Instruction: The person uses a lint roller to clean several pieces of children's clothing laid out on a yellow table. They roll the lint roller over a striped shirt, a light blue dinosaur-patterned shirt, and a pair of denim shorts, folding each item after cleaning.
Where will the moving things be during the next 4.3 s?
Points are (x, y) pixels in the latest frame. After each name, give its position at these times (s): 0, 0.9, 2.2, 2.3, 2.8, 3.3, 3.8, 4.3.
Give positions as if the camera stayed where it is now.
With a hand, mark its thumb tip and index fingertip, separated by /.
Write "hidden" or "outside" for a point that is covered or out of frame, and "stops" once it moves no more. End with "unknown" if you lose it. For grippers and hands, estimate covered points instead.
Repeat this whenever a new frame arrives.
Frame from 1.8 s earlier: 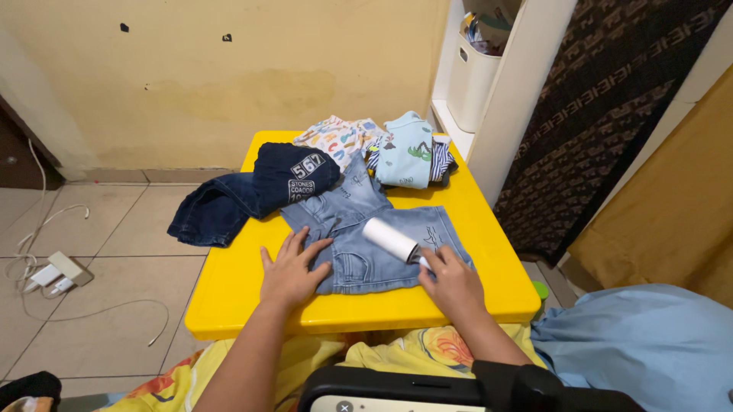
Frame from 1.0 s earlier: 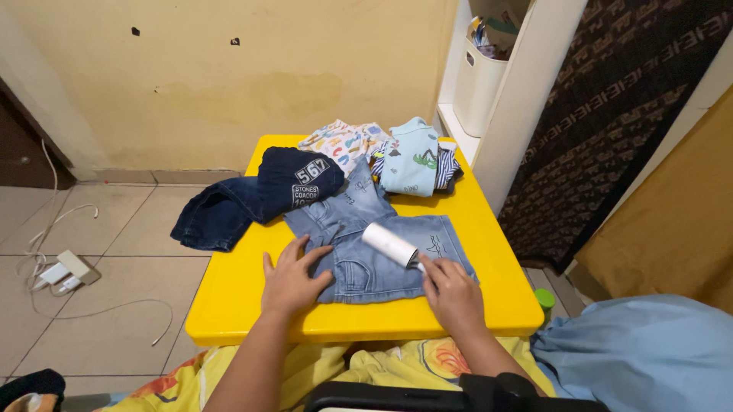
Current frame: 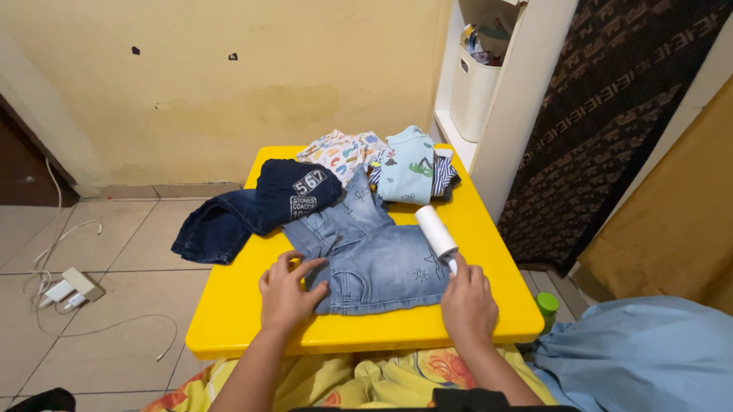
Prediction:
white lint roller: (440, 239) (416, 255) (389, 225) (390, 229) (434, 154) (435, 164) (419, 217) (413, 221)
light blue denim shorts: (364, 255) (365, 265) (359, 307) (360, 310) (361, 259) (365, 263) (360, 265) (352, 267)
left hand: (326, 287)/(322, 265) (335, 309)/(337, 304) (318, 273)/(302, 261) (325, 270)/(309, 255) (304, 204)/(296, 177) (311, 207)/(279, 190) (309, 270)/(284, 247) (302, 269)/(276, 236)
right hand: (449, 279)/(456, 257) (456, 287)/(450, 277) (388, 265)/(393, 265) (388, 265)/(391, 267) (412, 208)/(420, 204) (417, 214)/(419, 212) (426, 265)/(433, 258) (419, 265)/(423, 261)

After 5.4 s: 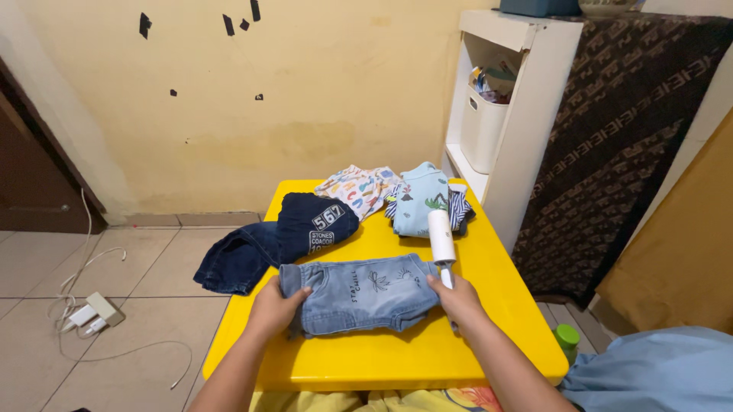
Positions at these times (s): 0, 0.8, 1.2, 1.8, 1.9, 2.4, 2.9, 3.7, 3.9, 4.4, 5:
white lint roller: (442, 247) (420, 260) (435, 248) (432, 260) (428, 258) (507, 236) (443, 261) (429, 266) (395, 283) (400, 286) (415, 271)
light blue denim shorts: (361, 295) (375, 307) (383, 296) (386, 314) (386, 317) (383, 242) (376, 286) (369, 288) stops
left hand: (309, 290)/(290, 283) (322, 296)/(312, 284) (338, 278)/(335, 263) (335, 300)/(317, 278) (335, 302)/(314, 276) (306, 266)/(299, 248) (319, 290)/(303, 277) (354, 308)/(358, 297) (354, 307)/(355, 296) stops
right hand: (429, 277)/(435, 284) (425, 302)/(443, 289) (443, 292)/(450, 279) (439, 300)/(452, 291) (438, 304)/(447, 288) (472, 257)/(477, 250) (447, 306)/(453, 302) (441, 294)/(448, 279) (426, 305)/(423, 284) (435, 311)/(429, 289) (441, 302)/(438, 283)

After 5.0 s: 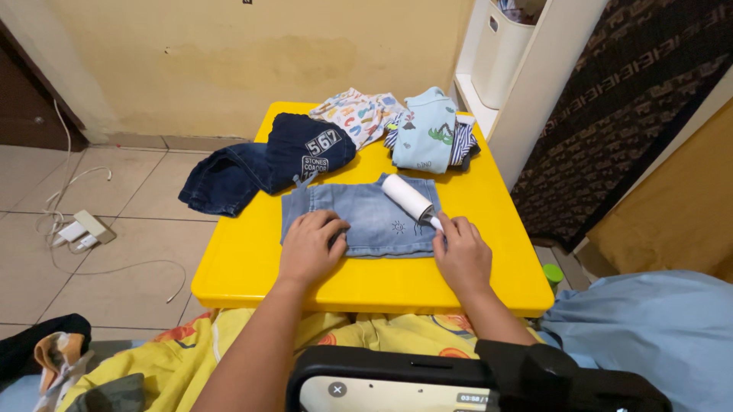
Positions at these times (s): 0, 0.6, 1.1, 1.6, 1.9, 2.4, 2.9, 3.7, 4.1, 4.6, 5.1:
white lint roller: (412, 201) (402, 215) (406, 210) (447, 181) (435, 188) (386, 187) (354, 214) (400, 181) (398, 184) (432, 171) (371, 204)
light blue denim shorts: (360, 219) (360, 219) (360, 219) (376, 224) (367, 243) (359, 240) (359, 240) (359, 240) (361, 239) (362, 211) (352, 212)
left hand: (343, 238)/(344, 228) (341, 229)/(337, 217) (346, 233)/(340, 218) (359, 260)/(372, 249) (303, 238)/(322, 225) (321, 230)/(317, 207) (320, 229)/(312, 206) (330, 266)/(329, 224) (319, 311)/(353, 268) (331, 196)/(334, 205) (316, 195)/(321, 208)
right hand: (437, 234)/(436, 215) (438, 237)/(434, 223) (438, 237)/(437, 222) (467, 223)/(472, 210) (457, 228)/(460, 211) (414, 219)/(411, 204) (403, 238)/(391, 218) (422, 223)/(430, 201) (420, 225)/(428, 211) (435, 218)/(447, 207) (402, 238)/(404, 218)

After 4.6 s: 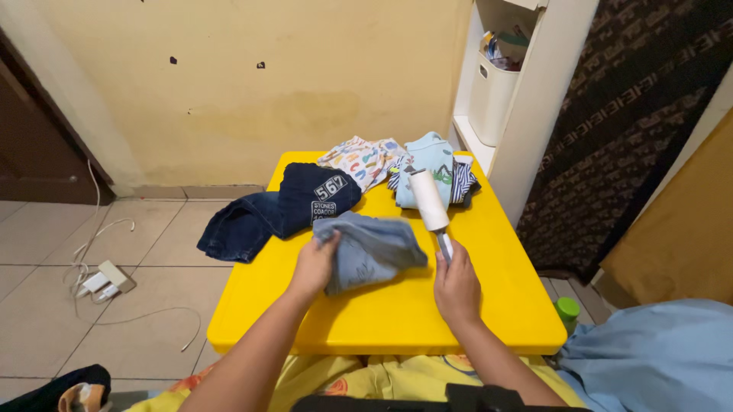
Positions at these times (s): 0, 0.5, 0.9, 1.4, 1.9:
white lint roller: (432, 209) (375, 243) (366, 249) (383, 238) (390, 233)
left hand: (336, 237)/(340, 244) (322, 236)/(328, 248) (326, 250)/(327, 246) (321, 248)/(319, 241) (319, 250)/(316, 242)
right hand: (437, 255)/(449, 243) (406, 275)/(407, 255) (401, 278)/(401, 257) (410, 271)/(414, 255) (411, 269)/(418, 256)

